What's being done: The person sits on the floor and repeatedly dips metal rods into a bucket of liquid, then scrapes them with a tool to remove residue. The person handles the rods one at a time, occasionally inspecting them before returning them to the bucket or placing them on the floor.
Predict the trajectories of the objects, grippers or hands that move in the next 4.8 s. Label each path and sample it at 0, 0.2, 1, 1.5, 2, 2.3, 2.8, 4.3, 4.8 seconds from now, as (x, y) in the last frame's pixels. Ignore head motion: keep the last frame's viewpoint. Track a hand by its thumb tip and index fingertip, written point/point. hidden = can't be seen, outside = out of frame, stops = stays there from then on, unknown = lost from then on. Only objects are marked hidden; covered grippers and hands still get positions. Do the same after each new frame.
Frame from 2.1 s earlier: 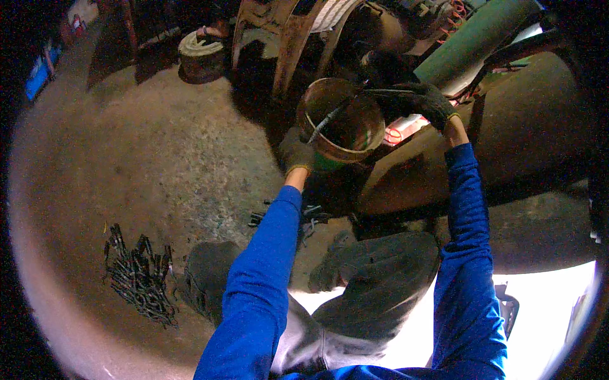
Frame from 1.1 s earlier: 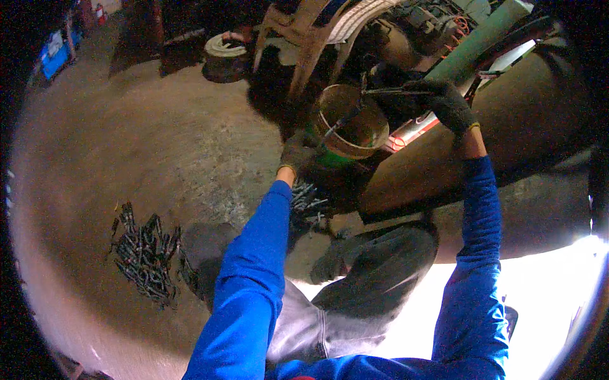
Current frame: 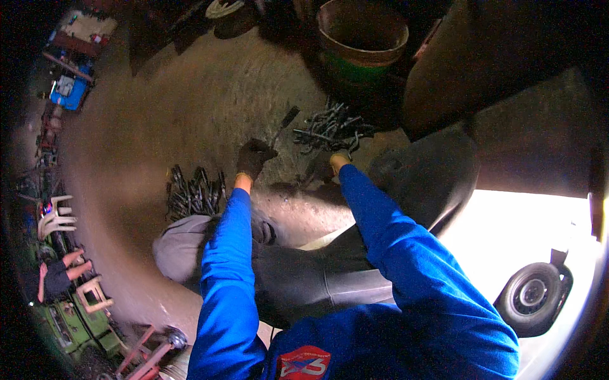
bent metal rod with socket end: (283, 126) (287, 106) (191, 171) (184, 161) (180, 159) (180, 150) (269, 114) (316, 114) (311, 108)
left hand: (274, 155)/(267, 149) (284, 136)/(277, 130) (183, 154)/(179, 149) (180, 153)/(177, 148) (178, 160)/(176, 152) (186, 157)/(184, 151) (273, 147)/(264, 145) (316, 144)/(310, 136) (321, 136)/(320, 131)
right hand: (326, 166)/(326, 165) (324, 168)/(324, 167) (304, 175)/(305, 175) (300, 175)/(301, 176) (293, 174)/(295, 175) (299, 175)/(301, 175) (312, 169)/(314, 167) (327, 168)/(330, 158) (329, 168)/(332, 154)

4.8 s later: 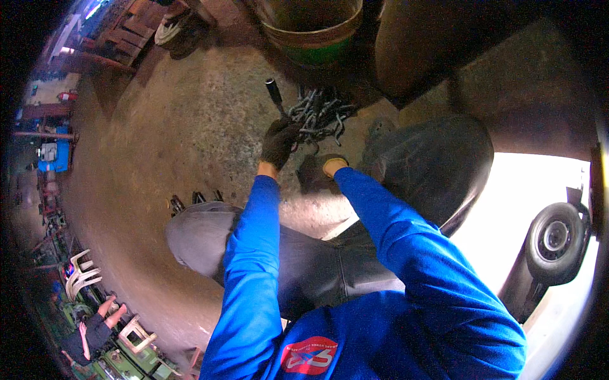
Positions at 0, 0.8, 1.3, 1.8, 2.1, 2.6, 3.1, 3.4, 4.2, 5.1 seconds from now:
bent metal rod with socket end: (279, 104) (280, 106) (282, 103) (291, 115) (300, 123) (277, 123) (293, 68) (299, 49) (313, 43) hidden
metal pliers: hidden hidden hidden outside outside outside outside outside outside (350, 38)
short metal pin: hidden hidden hidden outside outside outside (312, 1) outside outside (325, 42)
left hand: (297, 129)/(295, 125) (297, 129)/(297, 123) (299, 127)/(296, 121) (301, 139)/(296, 134) (301, 151)/(302, 146) (284, 140)/(281, 138) (298, 96)/(291, 95) (310, 78)/(303, 75) (312, 75)/(308, 71) (313, 121)/(306, 115)
right hand: (318, 156)/(317, 141) (316, 151)/(316, 141) (341, 139)/(342, 136) (337, 8)/(339, 8) (338, 17)/(341, 17) (329, 26)/(333, 25) outside outside outside (375, 37)/(369, 20)

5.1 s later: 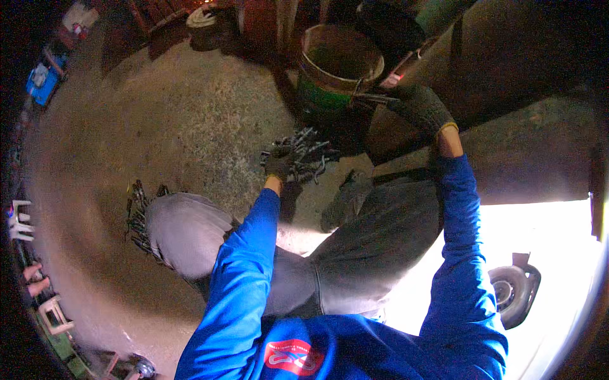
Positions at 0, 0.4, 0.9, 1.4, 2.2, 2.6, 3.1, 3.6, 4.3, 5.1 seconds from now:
metal pliers: (376, 98) (372, 126) (357, 115) hidden hidden (239, 187) (248, 182) (285, 186) hidden hidden
short metal pin: (356, 93) (354, 125) (337, 113) hidden hidden (224, 193) (234, 182) (268, 186) hidden hidden
left hand: (301, 157)/(295, 150) (292, 169)/(287, 164) (286, 169)/(278, 163) (289, 162)/(282, 154) (167, 172)/(163, 170) (152, 175)/(149, 163) (149, 173)/(143, 167) (155, 171)/(149, 170) (195, 169)/(190, 167) (187, 166)/(181, 161)
right hand: (396, 104)/(394, 89) (394, 127)/(391, 112) (379, 112)/(372, 100) (371, 112)/(364, 103) (297, 145)/(292, 143) (257, 181)/(253, 181) (256, 186)/(253, 182) (291, 185)/(292, 185) (247, 151)/(250, 147) (241, 144)/(245, 141)

